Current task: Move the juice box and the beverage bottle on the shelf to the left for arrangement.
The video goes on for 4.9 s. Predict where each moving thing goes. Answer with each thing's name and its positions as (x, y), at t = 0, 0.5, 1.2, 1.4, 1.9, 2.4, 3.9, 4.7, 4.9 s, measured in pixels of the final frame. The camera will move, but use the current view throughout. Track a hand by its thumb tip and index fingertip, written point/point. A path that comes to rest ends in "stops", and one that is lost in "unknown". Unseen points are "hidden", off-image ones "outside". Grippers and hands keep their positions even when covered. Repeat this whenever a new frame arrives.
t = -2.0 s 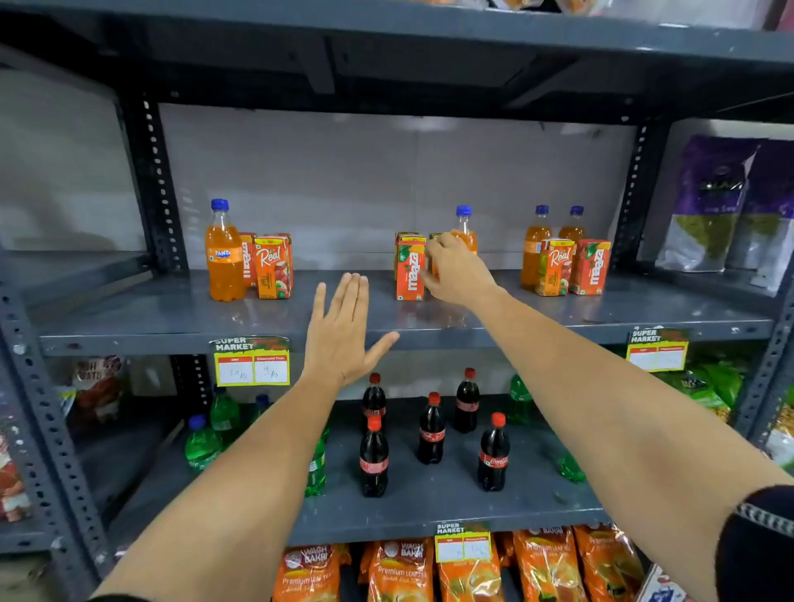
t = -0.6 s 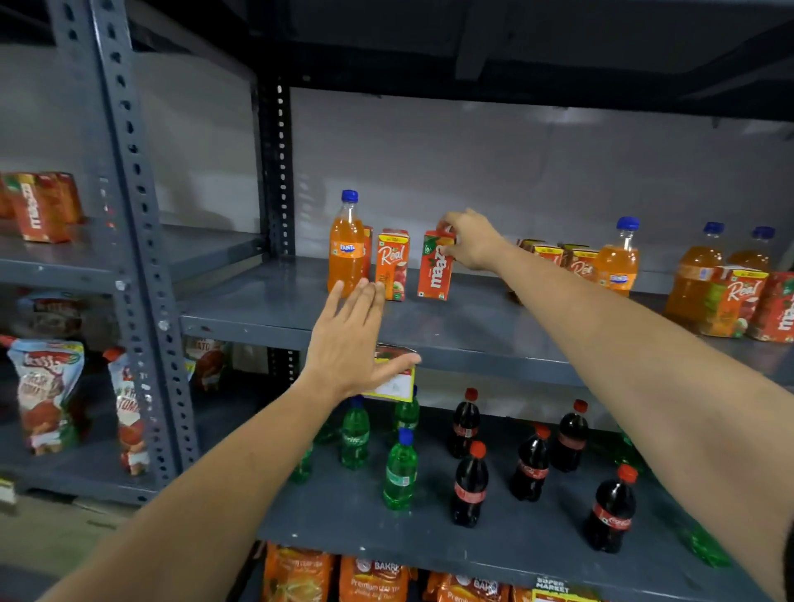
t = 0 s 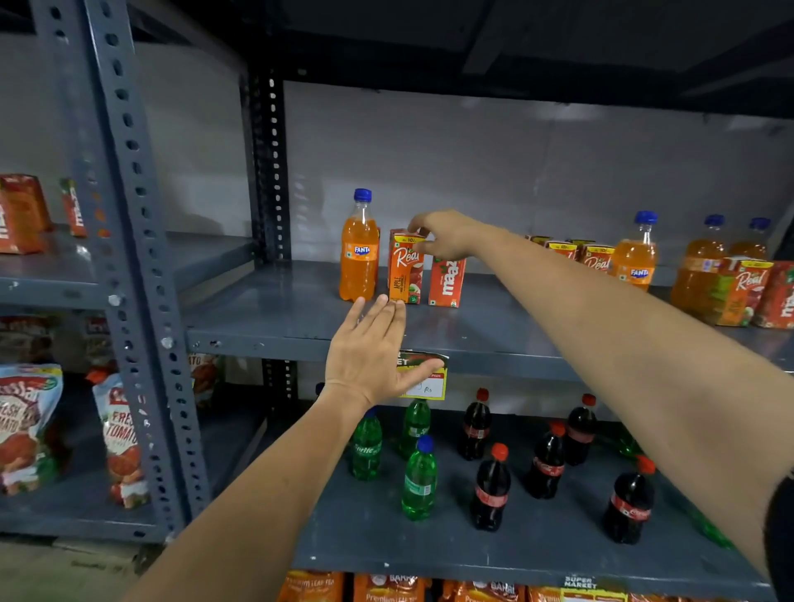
orange Real juice box: (406, 266) (447, 281) (582, 292) (577, 289) stops
orange Fanta bottle with blue cap: (634, 262) (634, 262) (634, 262) (634, 262) (634, 262) (627, 274) (699, 274) (692, 275) (692, 275)
left hand: (433, 357)/(388, 314) (444, 355)/(391, 310) (614, 367)/(537, 331) (613, 366)/(543, 329) (635, 365)/(561, 324) (699, 369)/(617, 333) (787, 369)/(683, 327) (744, 374)/(643, 323) (716, 371)/(620, 323)
right hand: (413, 246)/(411, 227) (460, 251)/(453, 233) (603, 264)/(591, 250) (596, 262)/(584, 247) (640, 213)/(657, 193) (642, 241)/(633, 223) (689, 289)/(710, 259) (754, 286)/(729, 249) (761, 281)/(734, 252)

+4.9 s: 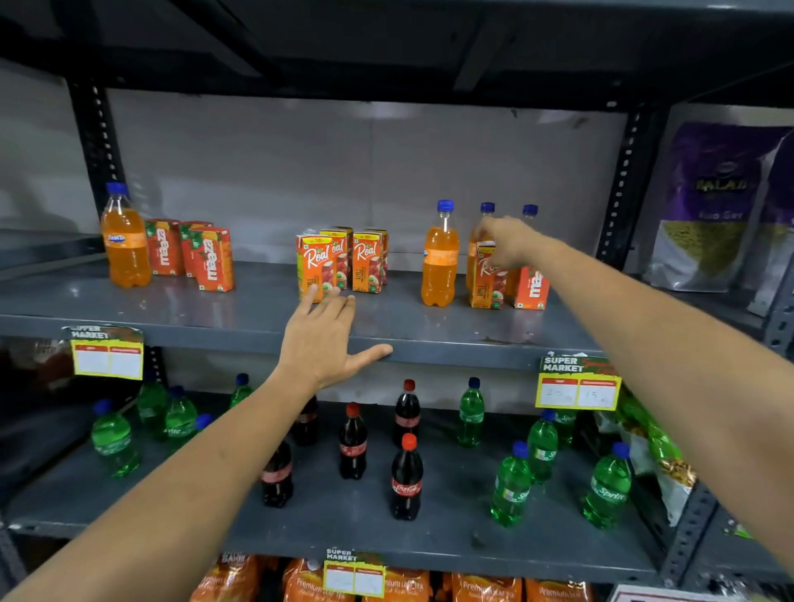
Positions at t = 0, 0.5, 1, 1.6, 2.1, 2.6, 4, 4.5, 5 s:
orange Real juice box: (488, 276) (379, 267) (362, 270) stops
red Maaza juice box: (532, 282) (532, 282) (532, 282) (532, 282) (533, 275) (525, 279) (157, 262) stops
orange Fanta bottle with blue cap: (124, 240) (124, 240) (124, 240) (124, 240) (124, 240) (124, 240) (124, 240) (104, 241) (193, 264)
left hand: (387, 342)/(343, 302) (311, 339)/(279, 302) (307, 337)/(284, 301) (415, 358)/(385, 304) (483, 353)/(441, 304) (459, 353)/(420, 304) (78, 325)/(93, 284) (79, 335)/(74, 299) (171, 350)/(160, 315)
right hand: (491, 261)/(478, 236) (380, 247)/(379, 228) (360, 253)/(360, 231) (466, 254)/(463, 251) (543, 267)/(529, 231) (522, 266)/(524, 250) (100, 203)/(132, 184) (72, 195)/(77, 187) (189, 201)/(189, 201)

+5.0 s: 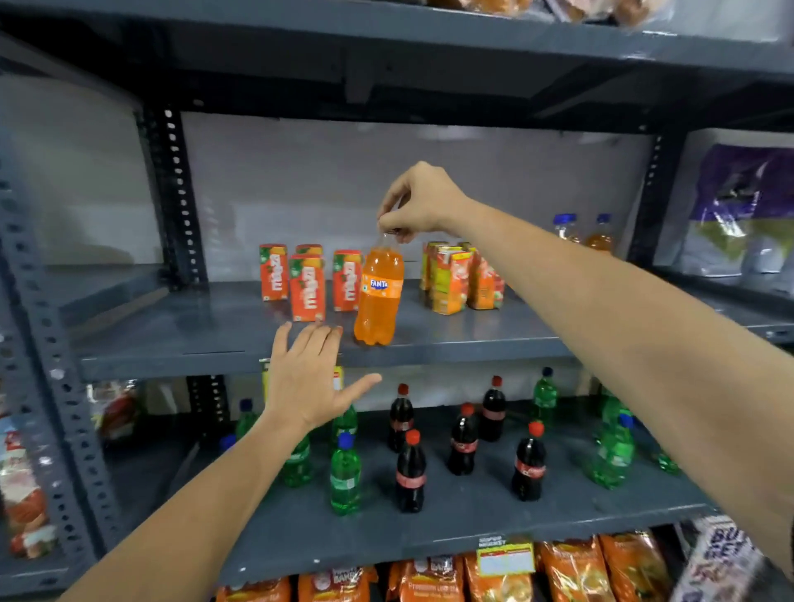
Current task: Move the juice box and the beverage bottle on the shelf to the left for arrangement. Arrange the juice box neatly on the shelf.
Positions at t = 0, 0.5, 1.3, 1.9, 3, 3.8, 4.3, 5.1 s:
red Maaza juice box: (347, 281) (347, 281) (347, 281) (347, 281) (347, 281) (347, 281) (334, 282) (318, 282)
red Maaza juice box: (308, 289) (308, 289) (308, 289) (308, 289) (280, 284) (253, 288) (255, 286) (265, 282)
orange Fanta bottle with blue cap: (380, 287) (604, 275) (617, 263) stops
left hand: (382, 369)/(338, 339) (611, 335)/(550, 314) (617, 328)/(555, 320) (484, 350)/(432, 329) (290, 358)/(264, 326) (251, 290)/(198, 248) (261, 300)/(252, 249) (270, 295)/(262, 248)
right hand: (400, 228)/(396, 228) (612, 224)/(609, 221) (629, 222)/(629, 213) (582, 214)/(586, 212) (269, 271)/(281, 253) (346, 273)/(358, 243) (334, 289)/(338, 249) (318, 289)/(321, 249)

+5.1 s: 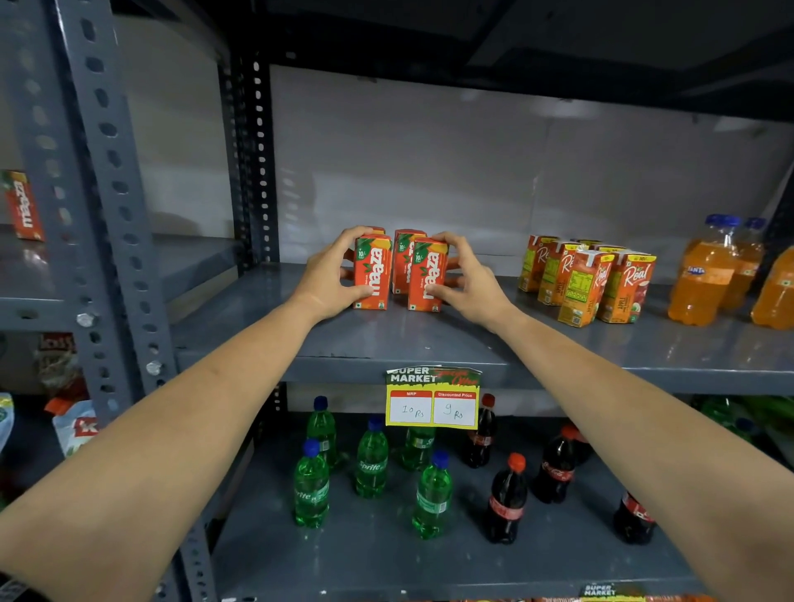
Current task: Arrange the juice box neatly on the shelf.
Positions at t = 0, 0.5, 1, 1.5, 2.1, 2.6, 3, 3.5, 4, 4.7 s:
orange Real juice box: (628, 288) (628, 288) (628, 288) (628, 288) (628, 284) (611, 287) (615, 292) (619, 289) (627, 290) (630, 291)
left hand: (374, 288)/(371, 232) (376, 290)/(372, 231) (380, 294)/(370, 227) (440, 297)/(405, 229) (616, 303)/(594, 244) (589, 307)/(597, 249) (589, 304)/(596, 249) (583, 301)/(596, 247) (581, 301)/(591, 247) (587, 304)/(587, 249)
right hand: (428, 285)/(436, 238) (428, 284)/(435, 238) (422, 288)/(436, 233) (555, 304)/(573, 253) (645, 307)/(673, 243) (636, 312)/(651, 247) (640, 308)/(650, 254) (635, 307)/(648, 254) (637, 309)/(654, 252) (637, 307)/(654, 251)

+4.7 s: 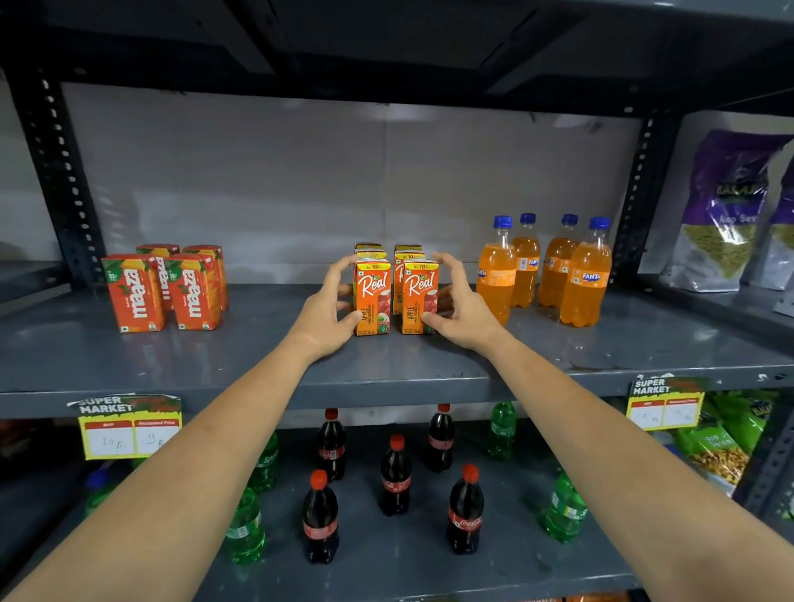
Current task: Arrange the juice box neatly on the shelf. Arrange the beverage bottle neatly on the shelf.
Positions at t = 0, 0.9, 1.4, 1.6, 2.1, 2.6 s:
orange Fanta bottle with blue cap: (496, 276) (495, 276) (518, 275) (532, 275) stops
left hand: (364, 313)/(356, 257) (510, 310)/(480, 264) (547, 305)/(511, 266) (560, 302)/(522, 262) (559, 299)/(520, 263) (563, 305)/(521, 271)
right hand: (419, 313)/(434, 255) (595, 298)/(623, 259) (585, 303)/(593, 272) stops

